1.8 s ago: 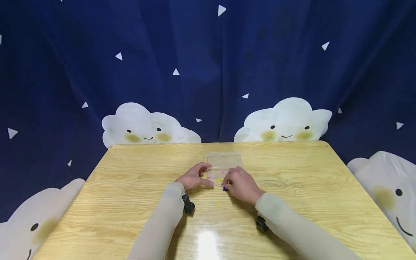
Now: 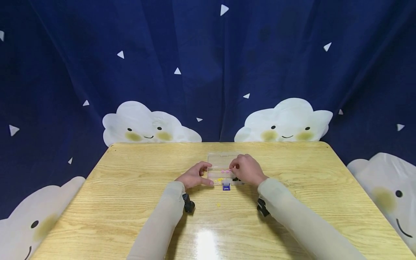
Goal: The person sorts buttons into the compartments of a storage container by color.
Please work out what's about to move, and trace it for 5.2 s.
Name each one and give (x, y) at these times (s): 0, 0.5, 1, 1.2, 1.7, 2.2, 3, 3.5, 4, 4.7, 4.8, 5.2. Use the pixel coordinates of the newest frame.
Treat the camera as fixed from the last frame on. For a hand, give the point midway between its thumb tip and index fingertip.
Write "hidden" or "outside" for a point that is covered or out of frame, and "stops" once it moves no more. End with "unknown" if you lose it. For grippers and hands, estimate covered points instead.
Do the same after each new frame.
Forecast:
right hand: (233, 170) (234, 170) (235, 169) (234, 169) (235, 169) (229, 174) (221, 197) (219, 204) (221, 204) stops

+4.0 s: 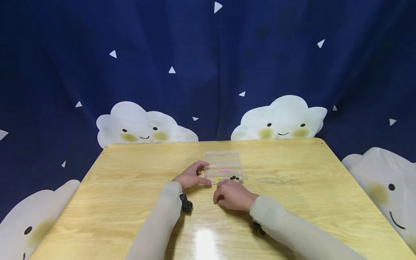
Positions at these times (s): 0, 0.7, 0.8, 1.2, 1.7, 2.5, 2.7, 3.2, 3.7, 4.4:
small yellow button: (216, 204) (216, 204) (217, 204) (217, 205) (217, 204) (220, 190) (221, 184) (222, 177) (219, 173) (218, 175)
right hand: (219, 203) (220, 203) (221, 203) (220, 204) (219, 204) (222, 190) (224, 184) (224, 177) (221, 172) (219, 174)

